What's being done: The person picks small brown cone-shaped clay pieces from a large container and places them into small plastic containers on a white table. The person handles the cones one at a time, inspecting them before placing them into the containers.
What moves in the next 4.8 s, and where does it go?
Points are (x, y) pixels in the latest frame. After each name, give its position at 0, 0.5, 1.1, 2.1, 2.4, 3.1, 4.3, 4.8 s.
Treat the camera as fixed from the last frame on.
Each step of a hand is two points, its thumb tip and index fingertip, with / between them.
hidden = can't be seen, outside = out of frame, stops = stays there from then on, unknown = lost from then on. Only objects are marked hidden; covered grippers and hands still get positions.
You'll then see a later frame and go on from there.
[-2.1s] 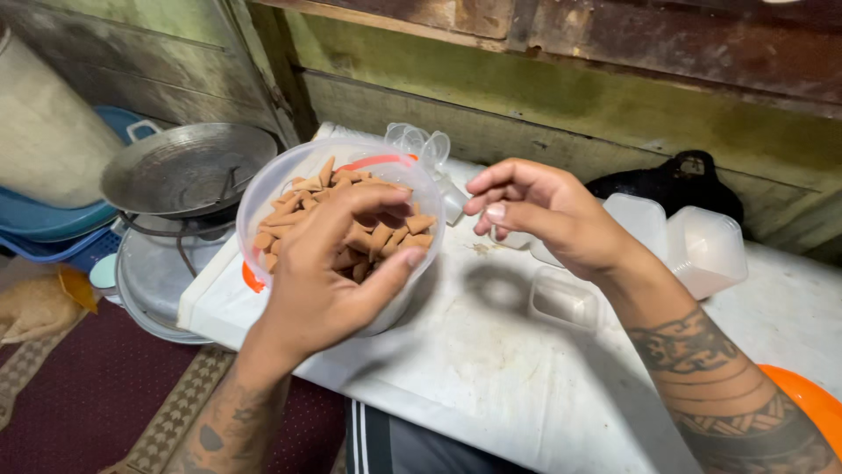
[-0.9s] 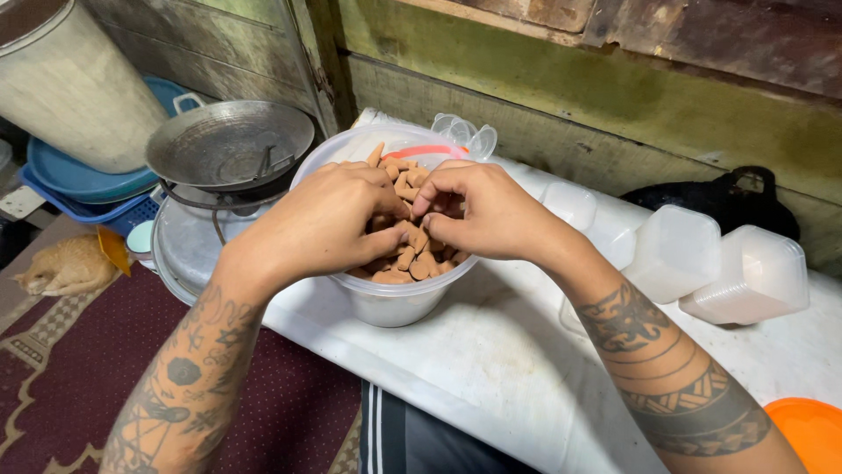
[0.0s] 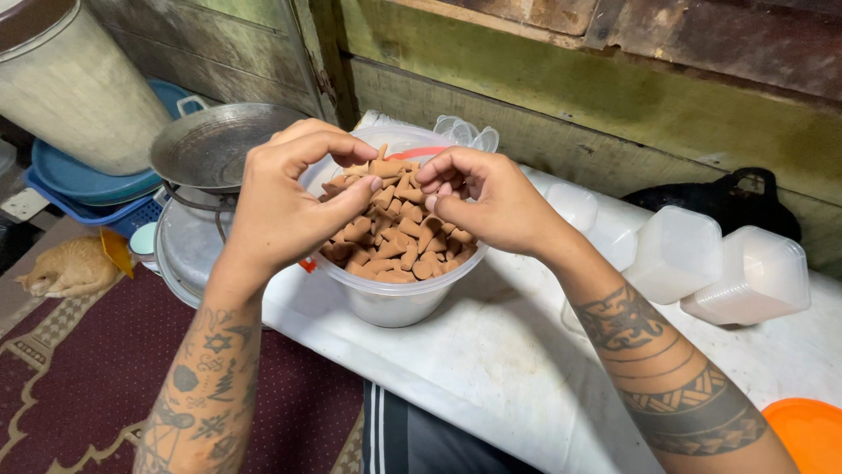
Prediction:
short brown clay cone: (385, 169) (455, 180) (480, 184) (490, 191) (540, 190) (628, 227) (649, 286) (659, 285)
slender brown clay cone: hidden hidden hidden hidden hidden (626, 210) (621, 259) (623, 260)
left hand: (374, 178)/(370, 161) (450, 187)/(439, 177) (440, 228)/(441, 185) (411, 239)/(410, 216) (416, 228)/(417, 204) (616, 223)/(627, 201) (611, 266)/(621, 249) (614, 267)/(624, 252)
right hand: (431, 201)/(419, 185) (467, 200)/(466, 174) (484, 194)/(490, 181) (494, 202)/(500, 182) (547, 201)/(554, 180) (633, 235)/(637, 226) (637, 292)/(660, 289) (656, 288)/(668, 283)

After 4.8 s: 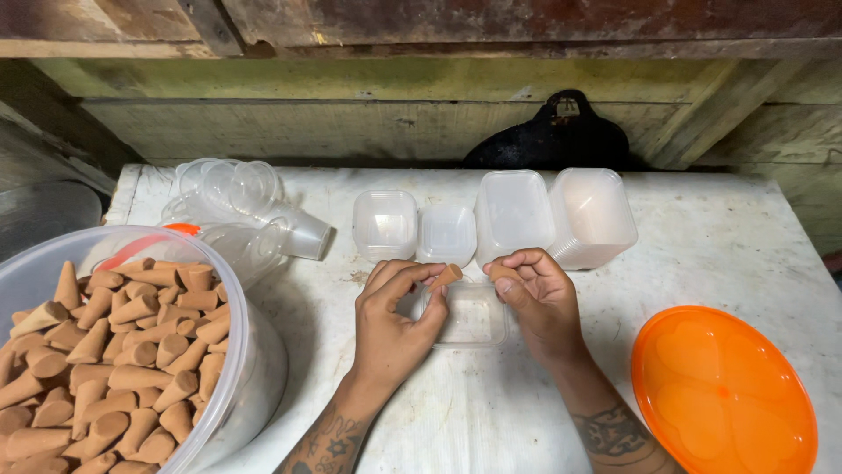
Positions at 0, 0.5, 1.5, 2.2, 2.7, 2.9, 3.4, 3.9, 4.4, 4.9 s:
short brown clay cone: (503, 273) (500, 278) (518, 264) (515, 272) (510, 271) (510, 272) (492, 281) (505, 266) (521, 265) (518, 263)
right hand: (500, 280)/(512, 265) (491, 287)/(516, 274) (532, 259)/(514, 251) (513, 281)/(519, 265) (510, 282)/(513, 261) (501, 285)/(510, 265) (490, 286)/(509, 263) (511, 279)/(511, 255) (536, 263)/(506, 243) (528, 268)/(505, 251)

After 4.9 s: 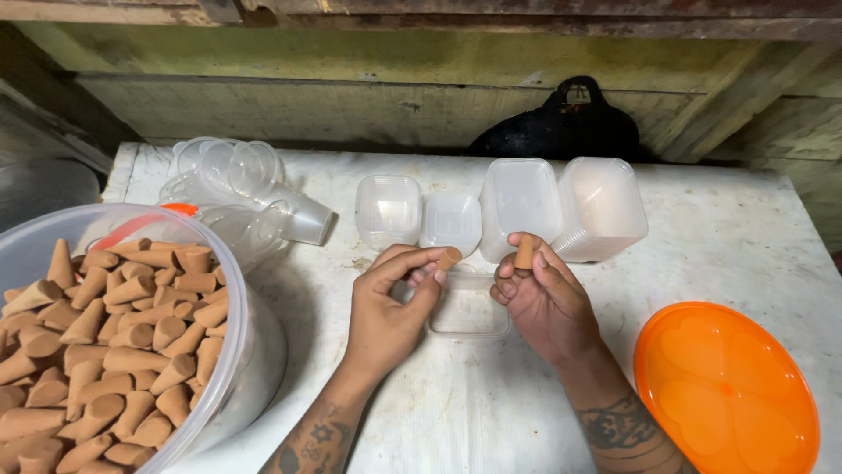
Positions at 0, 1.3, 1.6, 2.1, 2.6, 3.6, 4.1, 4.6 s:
slender brown clay cone: (446, 259) (408, 248) (409, 241) (418, 246) (425, 250) (429, 269) (438, 266) (440, 260)
left hand: (441, 276)/(446, 251) (391, 249)/(397, 232) (392, 246)/(389, 226) (412, 252)/(409, 224) (418, 257)/(416, 230) (415, 253)/(420, 266) (435, 261)/(432, 249) (433, 265)/(429, 242)

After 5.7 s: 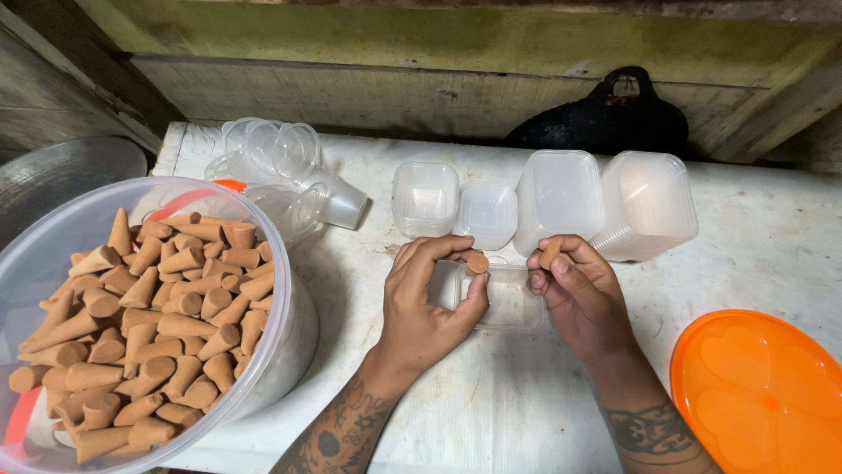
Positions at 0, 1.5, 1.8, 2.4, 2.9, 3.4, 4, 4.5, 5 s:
short brown clay cone: (550, 253) (551, 253) (551, 254) (546, 261) (540, 262) (552, 268) (560, 268) stops
left hand: (480, 272)/(474, 243) (476, 266)/(489, 254) (484, 269)/(488, 250) (485, 272)/(481, 245) (488, 278)/(488, 251) (486, 270)/(481, 243) stops
right hand: (557, 262)/(544, 245) (557, 262)/(543, 246) (557, 262)/(543, 245) (548, 271)/(549, 250) (538, 271)/(539, 251) (566, 268)/(541, 263) (571, 266)/(549, 263) (575, 266)/(555, 257) (572, 263)/(552, 256)

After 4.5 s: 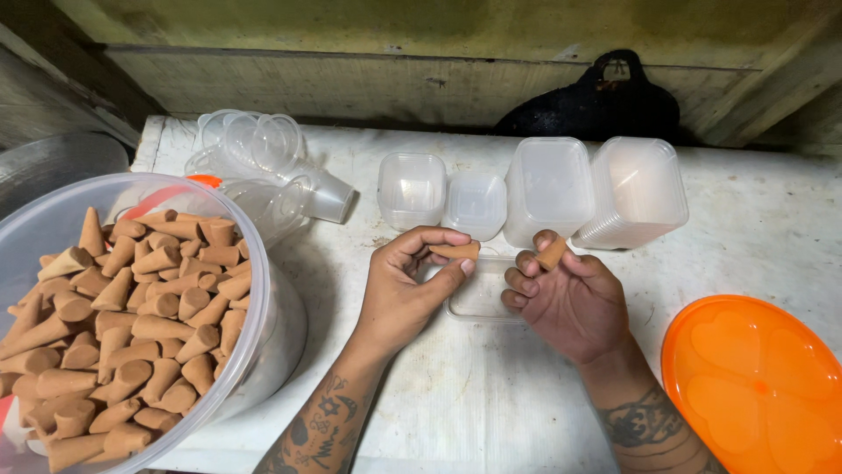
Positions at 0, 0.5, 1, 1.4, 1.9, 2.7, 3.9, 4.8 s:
short brown clay cone: (551, 254) (550, 251) (547, 247) (547, 247) (534, 254) (527, 247) (529, 246) (518, 254)
left hand: (472, 264)/(466, 236) (474, 264)/(467, 236) (477, 265)/(470, 238) (482, 266)/(475, 240) (485, 268)/(478, 241) (474, 261)/(463, 225) (470, 259)/(461, 236) (453, 246)/(452, 230)
right hand: (565, 256)/(545, 247) (562, 253)/(542, 245) (559, 249)/(531, 238) (559, 250)/(533, 238) (539, 262)/(529, 244) (537, 253)/(519, 235) (543, 248)/(524, 241) (511, 270)/(543, 235)

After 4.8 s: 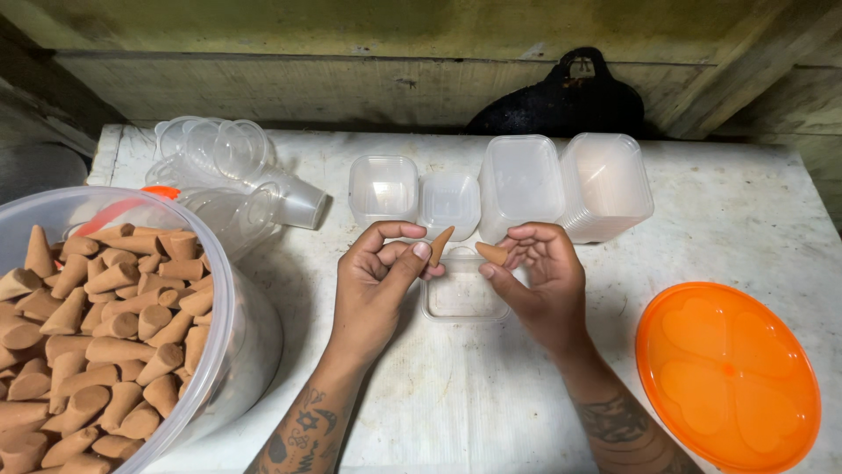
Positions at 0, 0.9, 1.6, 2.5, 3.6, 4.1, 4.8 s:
short brown clay cone: (492, 253) (494, 258) (501, 245) (519, 232) (516, 237) (508, 246) (456, 273)
slender brown clay cone: (439, 244) (443, 245) (445, 243) (439, 253) (441, 245) (430, 232) (426, 225)
left hand: (426, 248)/(425, 232) (428, 247)/(431, 236) (446, 263)/(425, 236) (440, 262)/(436, 240) (438, 253)/(433, 236) (422, 238)/(433, 219) (426, 236)/(425, 222)
right hand: (486, 269)/(515, 233) (490, 263)/(495, 252) (496, 253)/(513, 233) (516, 245)/(520, 225) (517, 246)/(513, 227) (504, 256)/(505, 238) (464, 282)/(457, 266)

